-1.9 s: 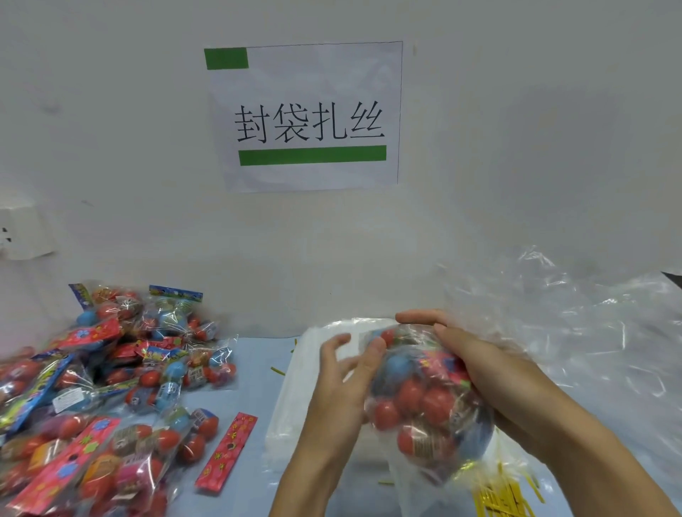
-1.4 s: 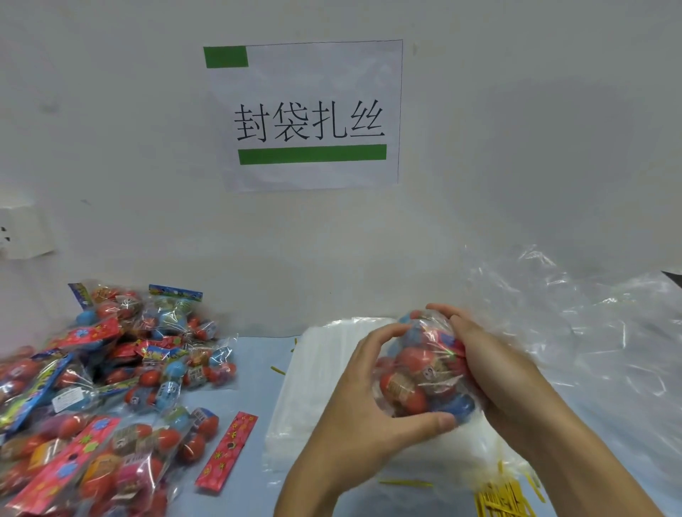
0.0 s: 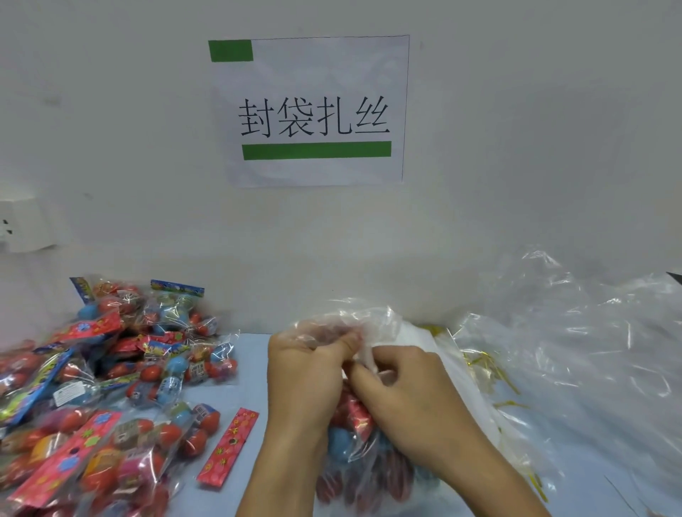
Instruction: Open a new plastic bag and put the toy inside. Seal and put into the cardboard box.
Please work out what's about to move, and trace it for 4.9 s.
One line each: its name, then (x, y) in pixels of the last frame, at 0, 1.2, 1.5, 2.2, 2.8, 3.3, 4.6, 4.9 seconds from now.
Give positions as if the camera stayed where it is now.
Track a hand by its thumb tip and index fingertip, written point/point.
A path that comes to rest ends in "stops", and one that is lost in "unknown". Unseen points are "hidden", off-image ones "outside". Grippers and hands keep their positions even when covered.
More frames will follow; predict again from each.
clear plastic bag of toy eggs: (364, 432) (398, 415) (408, 408) (372, 385) (403, 384) (363, 441) (390, 470) (385, 469)
gold twist tie: (408, 483) (408, 483) (408, 483) (408, 483) (408, 483) (423, 487) hidden hidden
left hand: (359, 339)/(368, 332) (374, 364)/(411, 354) (415, 333)/(432, 336) (349, 314)/(357, 328) (379, 318)/(373, 353) (341, 371)/(353, 385) (391, 396)/(400, 390) (384, 395)/(386, 406)
right hand: (348, 360)/(363, 386) (384, 344)/(389, 335) (401, 334)/(395, 331) (461, 366)/(444, 368) (480, 486)/(484, 497) (429, 478)/(435, 480) (394, 402)/(398, 417) (390, 401)/(382, 409)

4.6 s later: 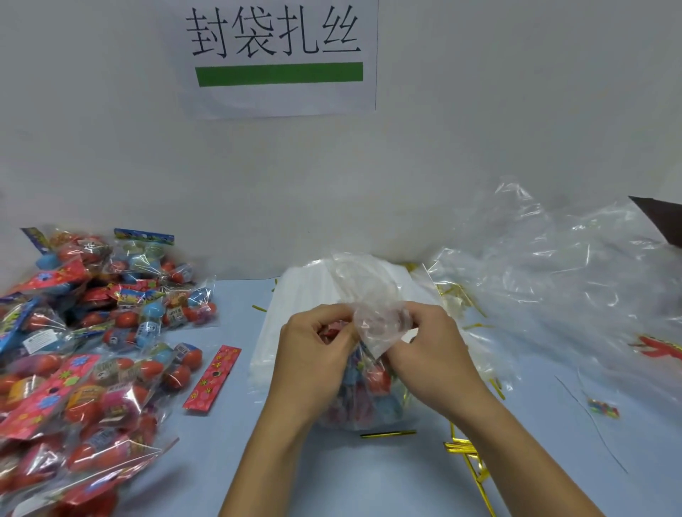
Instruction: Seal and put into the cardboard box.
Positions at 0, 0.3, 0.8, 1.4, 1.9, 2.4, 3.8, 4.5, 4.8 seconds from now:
clear plastic bag of toy eggs: (364, 382) (360, 381) (361, 378) (370, 383) (387, 404) (388, 415) (382, 408) (395, 402) (397, 404)
left hand: (365, 318)/(374, 312) (358, 318)/(360, 327) (362, 311)/(356, 324) (361, 316)/(356, 332) (380, 334)/(369, 334) (387, 346)/(363, 336) (374, 332)/(354, 341) (387, 336)/(384, 337) (385, 338)/(385, 340)
right hand: (368, 324)/(372, 337) (365, 324)/(357, 330) (367, 314)/(359, 323) (376, 326)/(358, 330) (371, 342)/(371, 345) (369, 363)/(361, 353) (359, 335)/(351, 347) (378, 320)/(369, 335) (378, 323)/(371, 340)

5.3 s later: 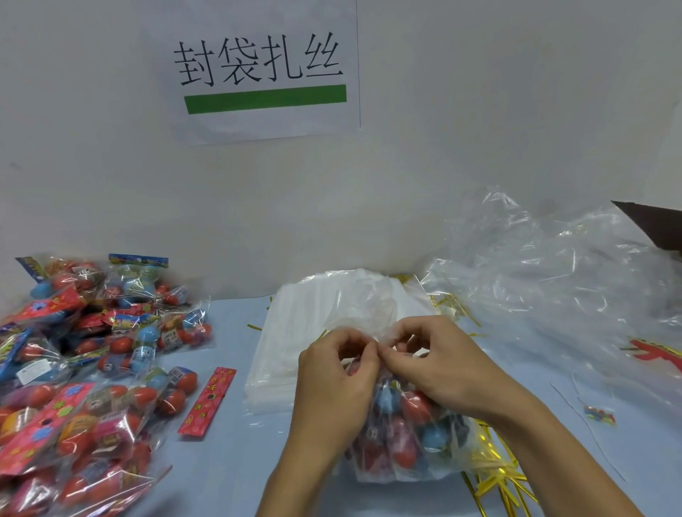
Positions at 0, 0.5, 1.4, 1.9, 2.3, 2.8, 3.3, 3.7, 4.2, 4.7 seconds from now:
clear plastic bag of toy eggs: (403, 423) (395, 410) (388, 408) (393, 423) (395, 422) stops
left hand: (374, 340)/(386, 345) (365, 337)/(379, 339) (367, 343)/(372, 339) (362, 354)/(374, 358) (362, 344)/(365, 344) (367, 346)/(373, 348) (365, 340)/(373, 339) (364, 343)/(375, 338) (366, 339)/(378, 342) (381, 347)/(383, 347)
right hand: (372, 343)/(378, 359) (374, 331)/(376, 343) (369, 330)/(369, 339) (370, 349)/(374, 363) (368, 342)/(375, 357) (372, 342)/(375, 352) (372, 337)/(377, 352) (372, 340)/(378, 354) (372, 334)/(374, 349) (380, 346)/(371, 348)

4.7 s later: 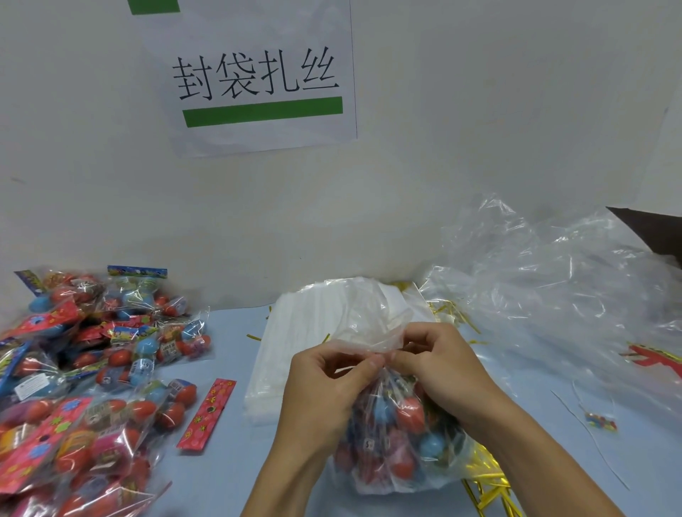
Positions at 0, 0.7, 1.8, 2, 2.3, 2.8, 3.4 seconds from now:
clear plastic bag of toy eggs: (396, 429) (395, 430) (392, 349) (365, 345) (344, 336) (405, 360) (593, 182)
gold twist tie: hidden hidden (435, 307) (411, 308) (396, 316) hidden hidden
left hand: (380, 357)/(383, 357) (386, 358)/(381, 349) (344, 324)/(329, 320) (372, 323)/(335, 307) (357, 318)/(321, 292) (407, 361)/(378, 333) (340, 333)/(366, 336)
right hand: (380, 355)/(371, 358) (377, 350)/(375, 363) (439, 292)/(428, 306) (413, 295)/(402, 308) (390, 326)/(383, 307) (421, 379)/(401, 352) (601, 171)/(586, 173)

